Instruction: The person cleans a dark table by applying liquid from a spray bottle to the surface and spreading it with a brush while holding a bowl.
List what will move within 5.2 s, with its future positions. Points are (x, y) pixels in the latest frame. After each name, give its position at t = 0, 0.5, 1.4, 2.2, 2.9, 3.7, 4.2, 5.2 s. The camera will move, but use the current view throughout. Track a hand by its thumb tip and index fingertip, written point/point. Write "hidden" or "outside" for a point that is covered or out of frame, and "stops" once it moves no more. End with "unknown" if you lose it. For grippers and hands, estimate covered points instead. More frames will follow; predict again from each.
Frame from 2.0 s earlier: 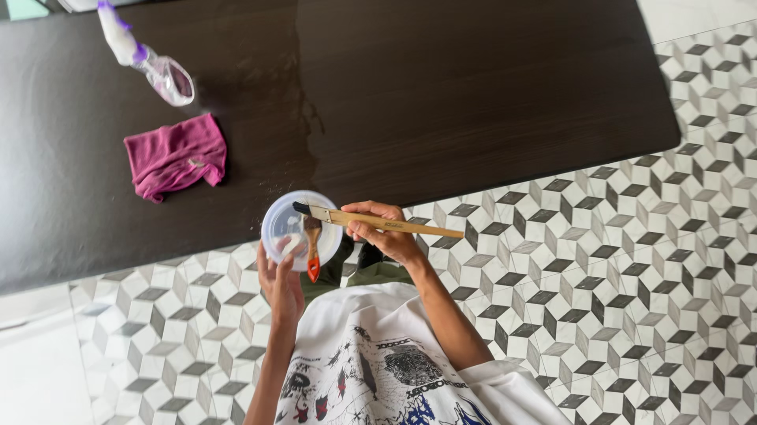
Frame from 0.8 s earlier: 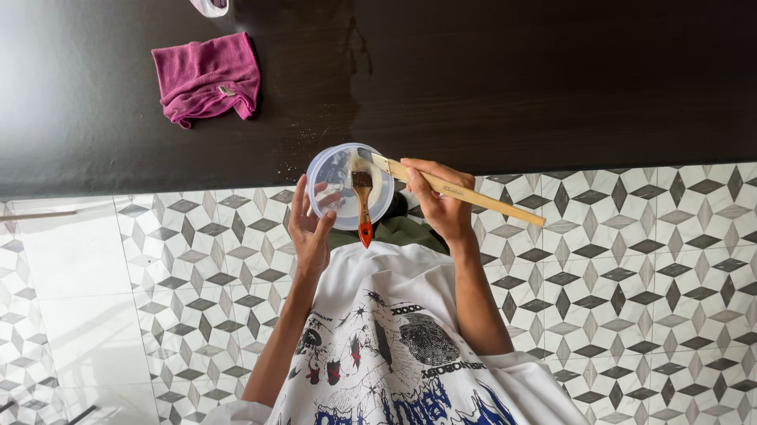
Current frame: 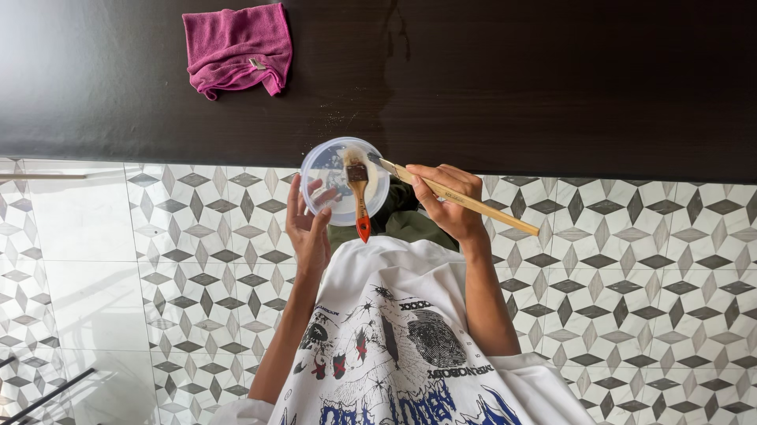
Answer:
clear plastic bowl: (344, 181) (279, 183) (271, 194) (251, 211) (256, 215) (276, 216) (283, 212) (284, 197)
long wooden brush with black bristles: (453, 195) (436, 189) (447, 191) (433, 198) (447, 190) (445, 180) (426, 165) (409, 150)
short paintbrush with red-tipped handle: (360, 197) (301, 194) (294, 203) (257, 233) (263, 233) (285, 231) (292, 226) (293, 207)
left hand: (329, 209)/(299, 177) (271, 215)/(240, 195) (260, 227)/(244, 202) (219, 240)/(233, 201) (235, 243)/(232, 208) (255, 241)/(250, 209) (260, 236)/(263, 211) (255, 217)/(256, 195)
right hand: (414, 175)/(411, 166) (407, 179)/(408, 169) (423, 178)/(425, 163) (419, 194)/(417, 180) (437, 184)/(436, 172) (434, 174)/(436, 159) (410, 162)/(410, 149) (397, 145)/(401, 128)

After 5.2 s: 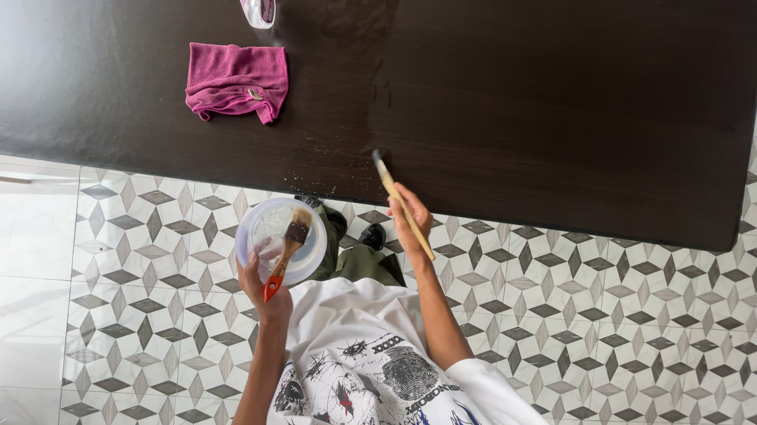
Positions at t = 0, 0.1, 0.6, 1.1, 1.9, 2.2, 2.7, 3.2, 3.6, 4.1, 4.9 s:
clear plastic bowl: (282, 241) (283, 238) (265, 236) (263, 199) (256, 178) (244, 175) (254, 182) (257, 182) (257, 182) (259, 182) (244, 187)
long wooden brush with black bristles: (402, 205) (394, 211) (406, 214) (390, 209) (416, 199) (437, 206) (450, 206) (449, 243) (444, 187) (450, 256) (408, 197)
short paintbrush with red-tipped handle: (289, 251) (290, 249) (273, 247) (270, 214) (265, 190) (254, 187) (261, 194) (263, 196) (263, 194) (266, 194) (253, 199)
left hand: (251, 260)/(253, 236) (252, 257)/(253, 233) (235, 256)/(242, 234) (235, 220)/(238, 200) (243, 201)/(231, 182) (248, 208)/(223, 187) (250, 208)/(228, 192) (256, 210)/(232, 194) (259, 208)/(233, 193) (261, 206)/(235, 190) (230, 209)/(220, 189)
right hand: (392, 200)/(396, 184) (382, 208)/(383, 193) (395, 208)/(396, 195) (381, 203)/(383, 189) (407, 190)/(408, 172) (425, 194)/(425, 179) (440, 198)/(440, 183) (436, 234)/(434, 218) (434, 179)/(433, 163) (436, 246)/(432, 230) (396, 190)/(397, 175)

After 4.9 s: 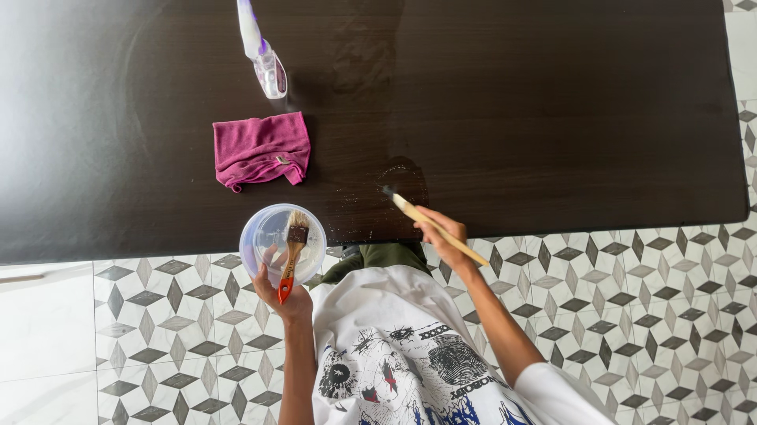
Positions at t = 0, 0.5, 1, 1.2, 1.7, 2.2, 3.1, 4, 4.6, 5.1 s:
clear plastic bowl: (283, 244) (289, 231) (282, 236) (276, 239) (269, 242) (258, 251) (249, 260) stops
long wooden brush with black bristles: (434, 226) (425, 218) (430, 222) (449, 209) (431, 206) (364, 221) (377, 224) (388, 169) (372, 183) (371, 170)
short paintbrush with red-tipped handle: (292, 255) (299, 243) (293, 247) (288, 249) (281, 251) (269, 261) (262, 269) stops
left hand: (272, 268)/(261, 251) (294, 254)/(271, 250) (258, 262)/(255, 238) (253, 265)/(250, 241) (246, 269)/(245, 248) (235, 281)/(234, 259) (230, 293)/(226, 271) stops
right hand: (422, 222)/(419, 207) (412, 217)/(409, 201) (417, 219)/(414, 202) (439, 203)/(436, 193) (417, 202)/(418, 191) (361, 219)/(352, 210) (372, 222)/(365, 220) (381, 170)/(375, 163) (367, 179)/(360, 175) (367, 167)/(360, 164)

